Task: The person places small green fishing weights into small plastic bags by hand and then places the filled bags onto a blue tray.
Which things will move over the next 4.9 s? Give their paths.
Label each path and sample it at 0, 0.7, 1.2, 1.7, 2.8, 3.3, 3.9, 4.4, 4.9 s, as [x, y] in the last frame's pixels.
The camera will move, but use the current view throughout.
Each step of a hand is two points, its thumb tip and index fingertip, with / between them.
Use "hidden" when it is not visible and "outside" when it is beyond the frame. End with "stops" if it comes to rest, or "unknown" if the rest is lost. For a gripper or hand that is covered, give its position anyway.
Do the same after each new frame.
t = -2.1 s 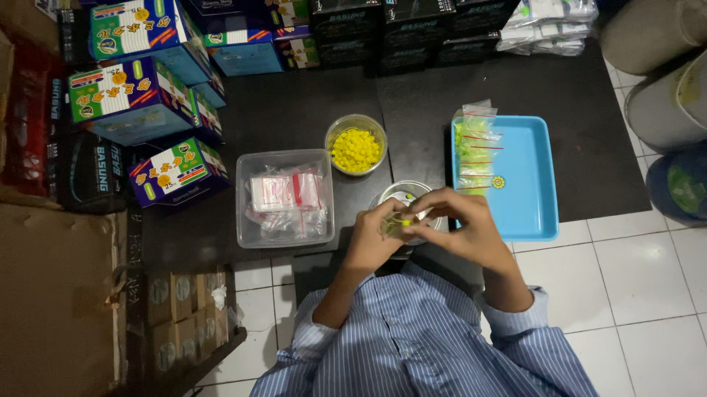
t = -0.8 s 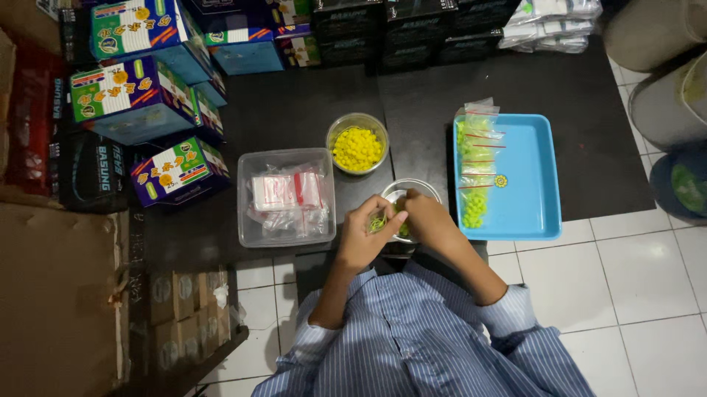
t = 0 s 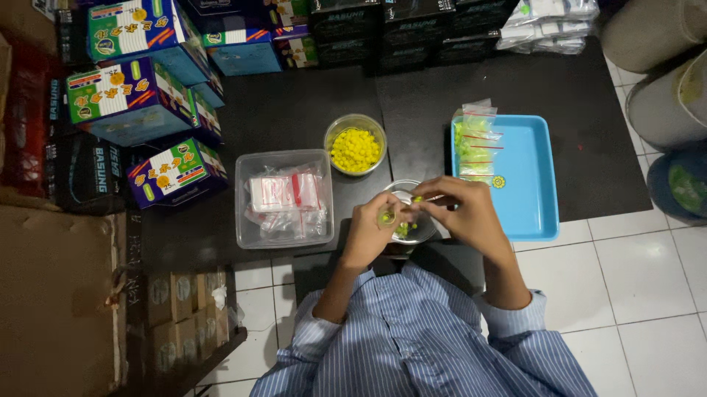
small green fishing weight: hidden hidden hidden hidden [441, 199] [408, 220] hidden hidden hidden
left hand: [406, 215]/[397, 215] [409, 225]/[404, 209] [409, 212]/[384, 206] [391, 209]/[383, 200] [403, 219]/[394, 208] [411, 232]/[408, 214] [409, 216]/[394, 218] [399, 214]/[387, 217] [399, 214]/[388, 216]
right hand: [415, 207]/[413, 195] [401, 221]/[396, 218] [425, 227]/[421, 223] [407, 229]/[410, 222] [437, 206]/[440, 196] [407, 225]/[410, 218] [427, 211]/[417, 204] [419, 217]/[412, 206] [421, 228]/[414, 205]

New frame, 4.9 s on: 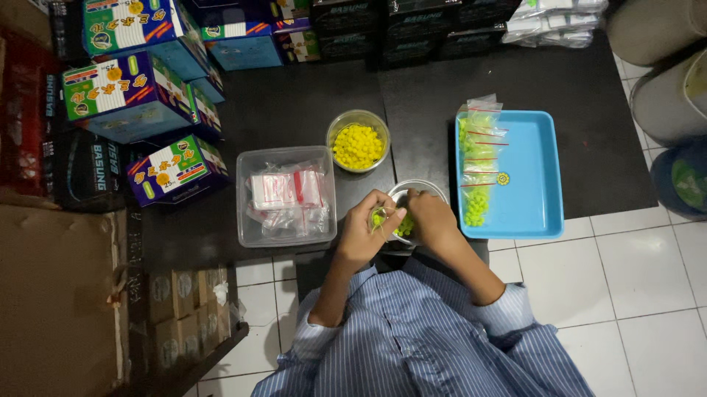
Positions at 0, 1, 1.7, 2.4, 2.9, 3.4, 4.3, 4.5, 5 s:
small clear zip bag: [378, 218] [386, 221] [402, 220] [402, 220] [403, 219] [409, 219] [397, 217] [395, 215] [408, 219]
small green fishing weight: hidden hidden hidden [461, 207] [412, 222] hidden hidden hidden hidden
left hand: [402, 211]/[391, 213] [407, 216]/[398, 215] [421, 228]/[409, 217] [419, 222]/[408, 214] [422, 231]/[416, 214] [423, 234]/[411, 206] [421, 221]/[406, 210] [421, 221]/[403, 209] [408, 211]/[415, 197]
right hand: [423, 224]/[416, 201] [417, 228]/[418, 224] [422, 221]/[424, 202] [462, 217]/[471, 208] [412, 231]/[420, 227] [442, 241]/[409, 221] [431, 218]/[433, 179] [414, 226]/[411, 193] [426, 216]/[411, 191]

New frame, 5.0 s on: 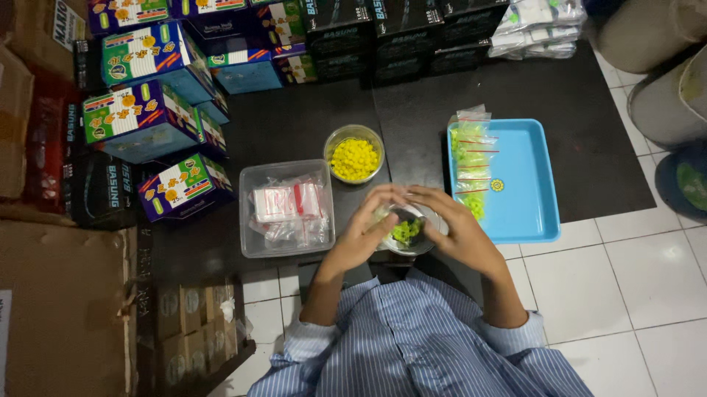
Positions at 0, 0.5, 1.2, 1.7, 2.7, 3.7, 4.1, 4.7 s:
small clear zip bag: [402, 225] [439, 224] [460, 270] [454, 277] [486, 279] [468, 245] [520, 240] [570, 185]
left hand: [401, 217]/[407, 204] [415, 219]/[430, 175] [406, 218]/[441, 211] [403, 220]/[435, 218] [441, 257]/[446, 228] [426, 228]/[427, 217] [435, 230]/[438, 231] [436, 207]/[436, 207]
right hand: [420, 221]/[403, 198] [418, 211]/[427, 200] [440, 246]/[408, 217] [450, 278]/[408, 237] [438, 217]/[440, 217] [435, 216]/[448, 185] [445, 234]/[450, 226] [529, 208]/[548, 210]

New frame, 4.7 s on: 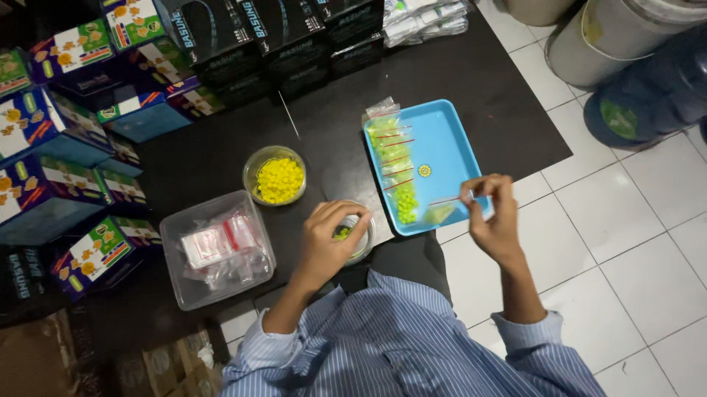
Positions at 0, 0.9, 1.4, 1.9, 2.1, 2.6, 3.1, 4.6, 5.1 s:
small clear zip bag: [442, 211] [329, 265] stops
small clear zip bag: hidden hidden hidden hidden [291, 247] [330, 263] [327, 252] [340, 258] [335, 252]
left hand: [369, 216]/[368, 216] [293, 243]/[296, 238] [297, 215]/[291, 212] [258, 233]/[264, 226] [280, 250]/[285, 240] [305, 256]/[309, 257] [307, 252]/[300, 251] [336, 256]/[336, 256] [329, 253]/[327, 255]
right hand: [467, 196]/[483, 198] [428, 257]/[422, 253] [394, 265]/[383, 262] [379, 264]/[368, 264] [377, 261]/[364, 259] [354, 246]/[357, 247] [338, 237]/[352, 216] [341, 259]/[351, 245] [340, 251]/[348, 253]

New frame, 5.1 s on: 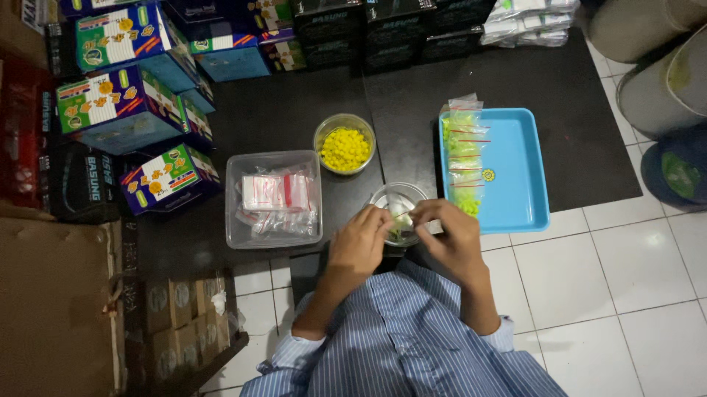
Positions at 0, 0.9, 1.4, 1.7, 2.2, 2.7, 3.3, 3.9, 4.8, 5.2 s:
small clear zip bag: [400, 223] [397, 235] [387, 237] [382, 233] [375, 237] [379, 220] [377, 222] [380, 229] [381, 232] [366, 225]
small green fishing weight: hidden hidden hidden hidden hidden [398, 212] [427, 186] [401, 222] hidden hidden
left hand: [391, 224]/[388, 226] [389, 224]/[401, 208] [415, 246]/[408, 233] [406, 237]/[400, 237] [396, 239]/[390, 240] [400, 226]/[389, 218] [397, 224]/[388, 218] [405, 236]/[395, 226] [406, 233]/[402, 221] [394, 218]/[389, 231]
right hand: [407, 221]/[415, 224] [402, 242]/[388, 240] [391, 237]/[389, 223] [416, 203]/[408, 197] [404, 220]/[406, 216] [407, 217]/[399, 211] [430, 194]/[423, 181] [389, 240]/[391, 242] [389, 227]/[395, 224] [418, 224]/[402, 209]

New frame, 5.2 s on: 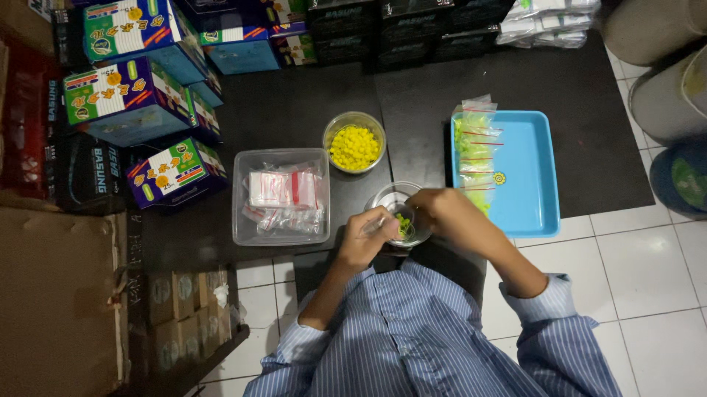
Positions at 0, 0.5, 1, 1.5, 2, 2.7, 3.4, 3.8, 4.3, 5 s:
small clear zip bag: [376, 226] [368, 225] [381, 221] [388, 223] [388, 223] [390, 223] [381, 225] [388, 233] [369, 221] [374, 220]
small green fishing weight: hidden hidden [407, 217] [414, 209] [432, 201] [413, 216] [380, 224] hidden hidden hidden
left hand: [404, 221]/[398, 234] [396, 221]/[392, 226] [406, 226]/[389, 221] [411, 226]/[398, 222] [414, 232]/[398, 220] [417, 231]/[408, 222] [412, 232]/[403, 223] [418, 243]/[406, 229] [396, 216]/[383, 223] [401, 219]/[379, 219]
right hand: [426, 226]/[411, 211] [400, 225]/[405, 214] [406, 230]/[404, 218] [415, 219]/[414, 205] [429, 207]/[426, 197] [408, 224]/[411, 215] [408, 244]/[378, 222] [396, 259]/[390, 234] [419, 215]/[413, 210] [397, 220]/[400, 210]

